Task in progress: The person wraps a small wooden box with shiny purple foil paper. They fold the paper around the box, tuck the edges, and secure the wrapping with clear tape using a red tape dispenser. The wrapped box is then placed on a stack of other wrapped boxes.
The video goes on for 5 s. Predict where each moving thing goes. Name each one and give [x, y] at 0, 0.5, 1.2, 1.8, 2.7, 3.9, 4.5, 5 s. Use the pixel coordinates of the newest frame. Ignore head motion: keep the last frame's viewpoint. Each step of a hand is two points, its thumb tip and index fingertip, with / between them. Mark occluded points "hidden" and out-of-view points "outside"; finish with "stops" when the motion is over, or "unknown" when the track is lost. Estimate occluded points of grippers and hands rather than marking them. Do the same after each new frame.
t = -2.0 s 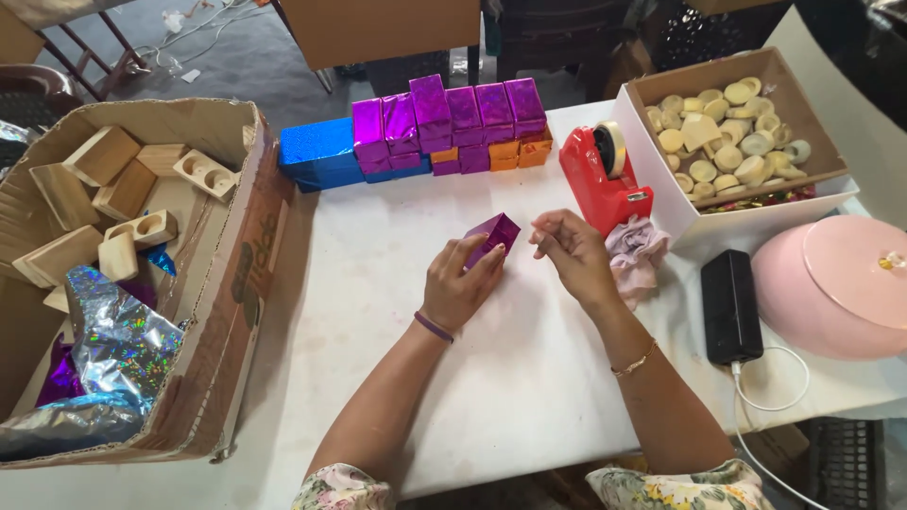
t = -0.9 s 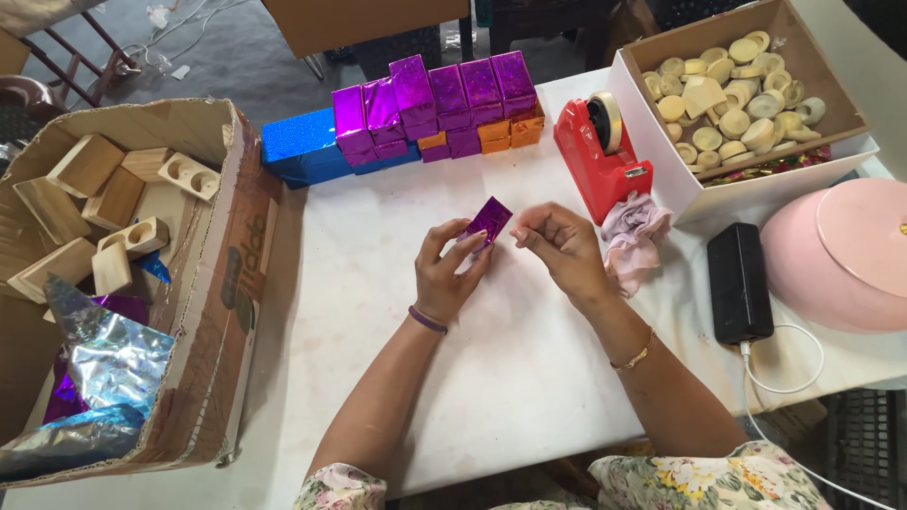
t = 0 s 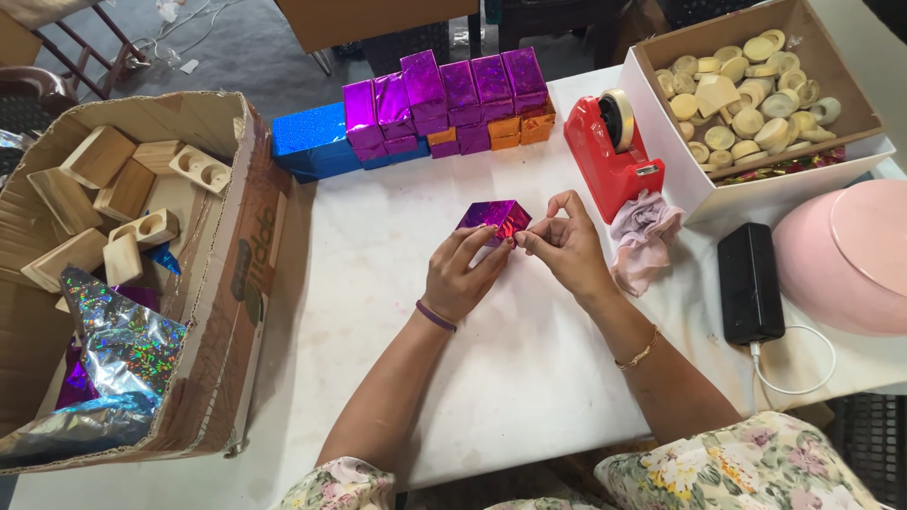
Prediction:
small box wrapped in purple foil: [495, 221] [499, 220] [498, 225] [495, 231] [511, 236] [512, 232] [522, 229] [516, 234]
left hand: [503, 252]/[509, 239] [500, 247]/[500, 231] [501, 247]/[498, 228] [498, 246]/[495, 225] [495, 241]/[494, 230] [494, 240]/[494, 225] [503, 238]/[495, 225] [509, 246]/[504, 240]
right hand: [522, 233]/[549, 216] [523, 235]/[541, 219] [520, 235]/[525, 224] [524, 244]/[533, 204] [512, 250]/[513, 209] [515, 247]/[521, 211] [519, 242]/[527, 212] [511, 247]/[517, 217]

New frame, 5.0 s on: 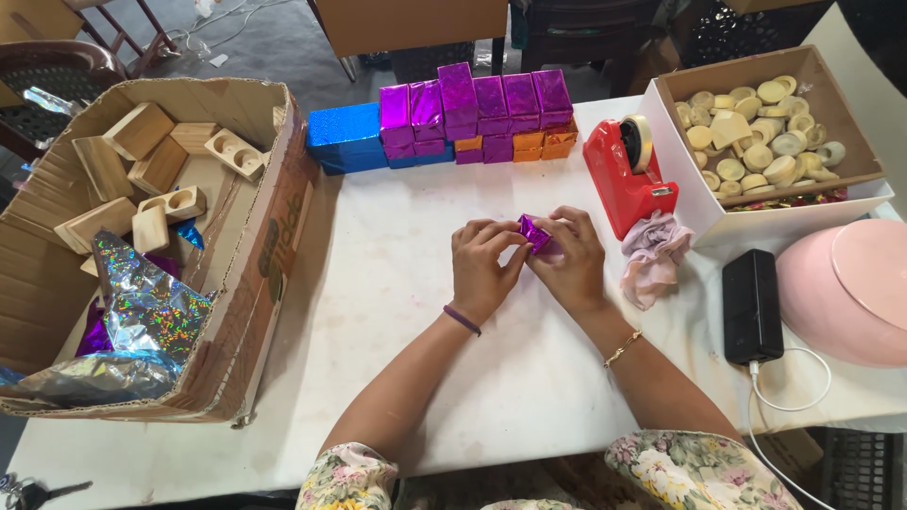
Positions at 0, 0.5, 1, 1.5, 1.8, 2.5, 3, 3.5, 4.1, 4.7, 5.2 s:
left hand: [528, 246]/[523, 240] [523, 244]/[520, 223] [507, 241]/[516, 224] [523, 247]/[526, 237] stops

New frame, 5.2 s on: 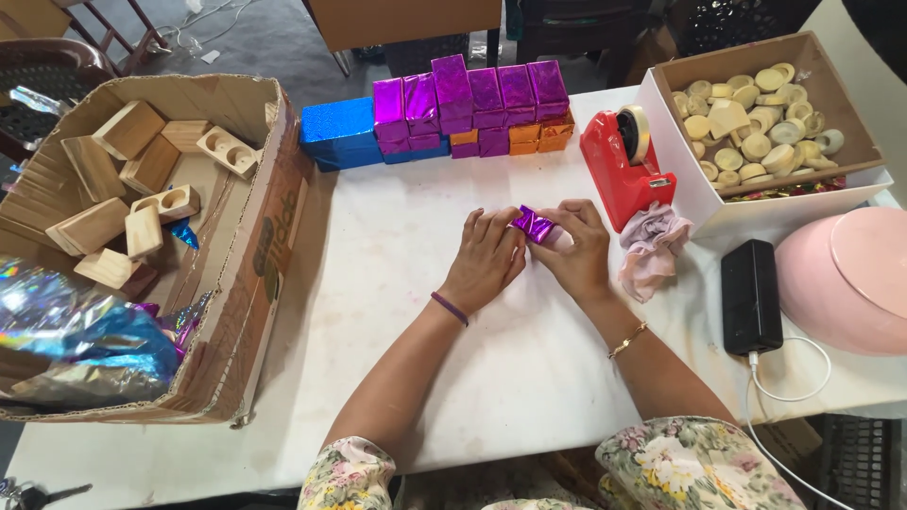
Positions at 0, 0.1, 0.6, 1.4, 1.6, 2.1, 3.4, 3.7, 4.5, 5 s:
small box wrapped in purple foil: [533, 225] [533, 225] [537, 227] [529, 239] [526, 241] [529, 242] [551, 269] stops
left hand: [522, 248]/[519, 230] [521, 247]/[518, 231] [502, 232]/[491, 204] [511, 233]/[499, 177] [518, 248]/[526, 190] [521, 236]/[526, 219] [538, 293]/[547, 232] [537, 283]/[549, 228] [543, 284]/[546, 243] [542, 281]/[548, 235]
right hand: [531, 241]/[539, 210] [532, 239]/[541, 209] [539, 237]/[551, 202] [531, 253]/[534, 212] [528, 259]/[533, 207] [528, 257]/[541, 203] [555, 259]/[564, 204] stops

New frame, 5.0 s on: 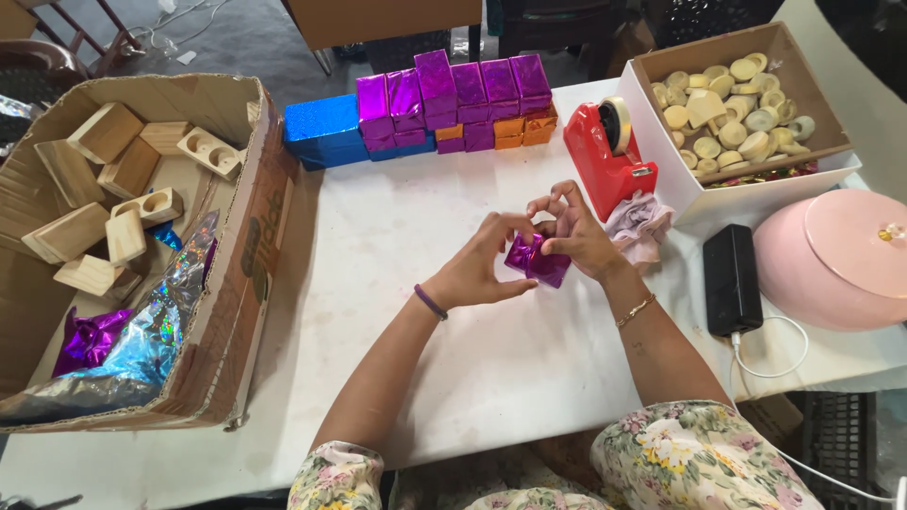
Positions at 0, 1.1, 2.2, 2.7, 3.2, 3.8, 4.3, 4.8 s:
small box wrapped in purple foil: [537, 259] [510, 244] [511, 244] [511, 239] [509, 235] [520, 230] [514, 242] [511, 242]
left hand: [525, 276]/[529, 231] [493, 229]/[488, 194] [491, 228]/[485, 192] [488, 220]/[478, 210] [482, 214]/[473, 194] [479, 228]/[471, 181] [495, 228]/[490, 189] [489, 235]/[498, 180]
right hand: [541, 248]/[550, 197] [513, 240]/[535, 204] [510, 244]/[544, 205] [508, 242]/[546, 206] [509, 250]/[527, 194] [529, 242]/[556, 174] [518, 258]/[533, 184] [519, 256]/[534, 183]

